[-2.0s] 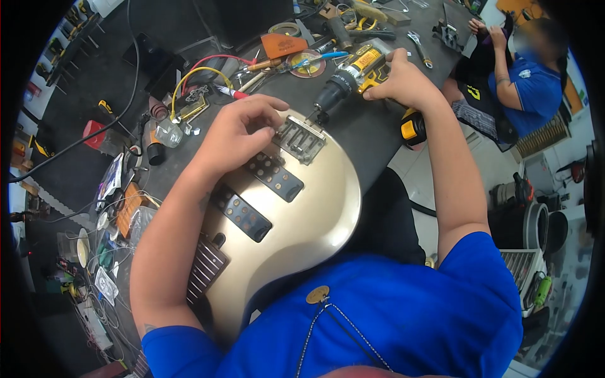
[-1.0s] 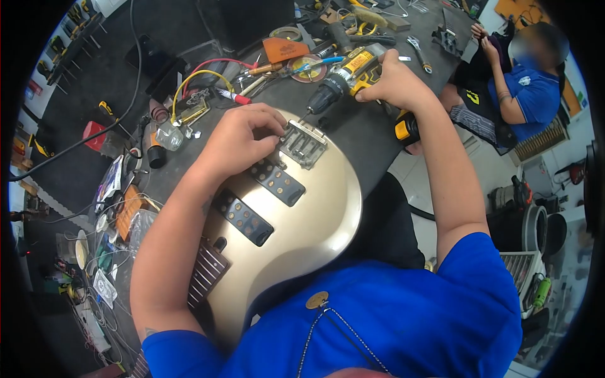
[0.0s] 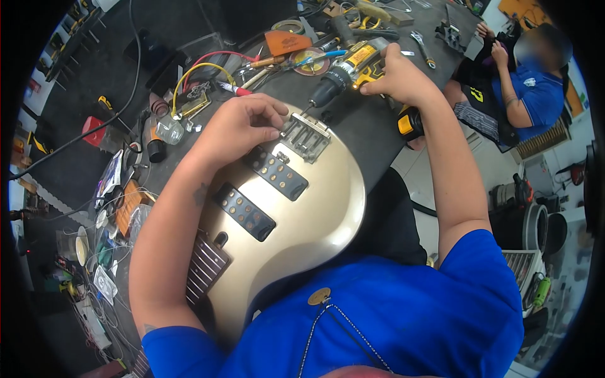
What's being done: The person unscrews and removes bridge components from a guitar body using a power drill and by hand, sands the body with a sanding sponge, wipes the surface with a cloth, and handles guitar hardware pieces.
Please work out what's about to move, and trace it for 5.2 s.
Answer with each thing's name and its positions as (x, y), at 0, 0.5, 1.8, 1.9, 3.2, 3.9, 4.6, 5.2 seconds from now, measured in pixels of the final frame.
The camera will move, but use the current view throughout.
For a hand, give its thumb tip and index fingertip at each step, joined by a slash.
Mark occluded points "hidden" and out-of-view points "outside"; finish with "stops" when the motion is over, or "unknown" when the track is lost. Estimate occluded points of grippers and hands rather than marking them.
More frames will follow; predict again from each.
yellow and black cordless drill: (361, 65) (362, 65) (375, 59) (390, 57) (408, 48) (420, 52) stops
small metal bridge saddles: (300, 146) (300, 146) (300, 146) (300, 146) (300, 146) (300, 146) (300, 146) (282, 131)
left hand: (276, 135)/(279, 128) (273, 137)/(276, 133) (270, 141)/(275, 134) (270, 141)/(275, 134) (271, 143)/(279, 131) (272, 125)/(274, 123) (284, 161)/(264, 155) (282, 119)/(275, 133)
right hand: (363, 90)/(388, 55) (364, 91)/(387, 56) (376, 83)/(406, 50) (389, 77)/(420, 49) (408, 33)/(425, 33) (362, 74)/(366, 70) stops

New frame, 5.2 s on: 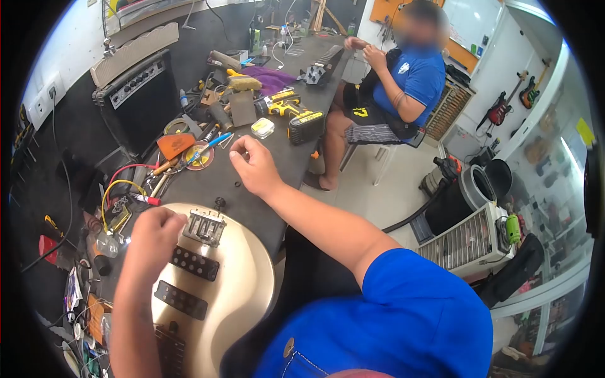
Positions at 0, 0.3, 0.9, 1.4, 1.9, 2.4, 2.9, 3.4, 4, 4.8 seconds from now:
small metal bridge saddles: (182, 229) (171, 226) hidden hidden hidden hidden (213, 175) stops
left hand: (180, 219)/(180, 231) (158, 205)/(167, 207) (216, 242)/(196, 227) (209, 247)/(200, 237) (202, 239)/(201, 233) (204, 183)/(212, 179) (190, 186)/(195, 170) (181, 222)/(179, 216) (212, 235)/(204, 238) (212, 185)/(208, 181)
right hand: (232, 154)/(235, 152) (231, 157)/(234, 155) (228, 157)/(231, 156) (229, 156)/(231, 156) (230, 156)/(232, 155) (233, 153)/(232, 152) (235, 154)/(233, 153) (227, 207)/(221, 200) (225, 214)/(220, 212) (230, 171)/(227, 165)

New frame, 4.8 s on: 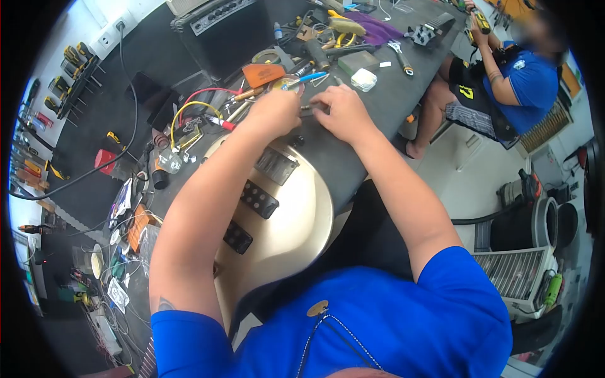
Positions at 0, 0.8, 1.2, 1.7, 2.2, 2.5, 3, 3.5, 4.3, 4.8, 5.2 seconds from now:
left hand: (294, 121)/(291, 116) (277, 165)/(268, 166) (263, 127)/(257, 128) (284, 118)/(279, 117) (266, 167)/(263, 160) (268, 166)/(260, 165) (257, 172)/(249, 171) (274, 116)/(267, 115) (262, 156)/(256, 154) (258, 117)/(256, 116) (256, 114)/(253, 111)
right hand: (318, 111)/(315, 105) (293, 151)/(288, 147) (304, 132)/(299, 125) (315, 111)/(315, 108) (293, 134)/(288, 131) (288, 149)/(282, 145) (285, 146)/(284, 143) (312, 110)/(314, 109) (276, 144)/(272, 139) (307, 118)/(306, 112) (305, 125)/(307, 116)

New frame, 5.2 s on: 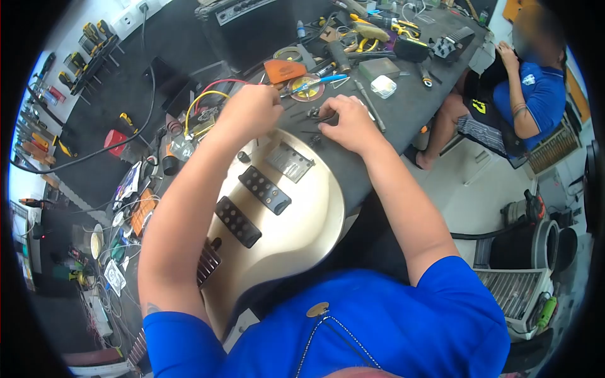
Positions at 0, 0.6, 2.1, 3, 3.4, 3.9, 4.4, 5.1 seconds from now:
grey and green sanding sponge: (378, 70) (378, 70) (376, 67) (268, 128) (280, 157) (291, 162) (276, 153) (281, 155)
left hand: (276, 110)/(273, 107) (240, 208)/(234, 207) (237, 204)/(229, 204) (267, 152)/(243, 104) (298, 176)/(270, 136) (306, 170)/(276, 145) (295, 160)/(268, 140) (298, 162)/(276, 143)
right hand: (323, 126)/(325, 117) (328, 109)/(330, 109) (359, 77)/(381, 63) (276, 177)/(261, 107) (355, 104)/(347, 103) (343, 113)/(343, 112) (341, 121)/(339, 118) (337, 125)/(335, 123)

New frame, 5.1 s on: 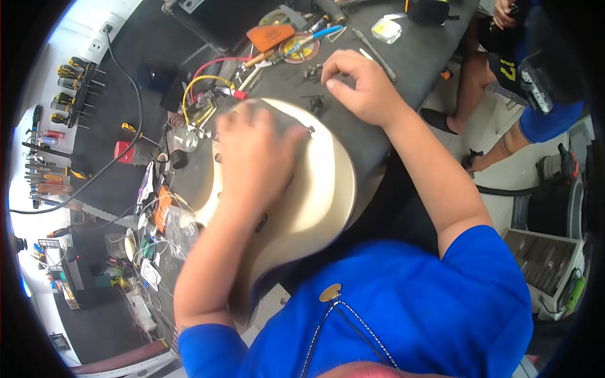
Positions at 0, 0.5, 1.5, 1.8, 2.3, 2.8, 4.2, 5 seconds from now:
grey and green sanding sponge: (276, 128) (286, 128) (274, 128) (259, 123) (284, 127) (248, 117) (199, 106) (263, 124)
left hand: (294, 132)/(266, 116) (303, 133)/(272, 118) (291, 133)/(269, 108) (279, 128)/(256, 107) (299, 138)/(278, 115) (267, 119)/(243, 102) (172, 105)/(199, 90) (282, 136)/(242, 102)
right hand: (331, 82)/(329, 79) (331, 87)/(329, 85) (332, 88)/(330, 84) (332, 89)/(331, 86) (332, 90)/(331, 86) (331, 91)/(330, 87) (333, 71)/(334, 72) (335, 70)/(337, 70)

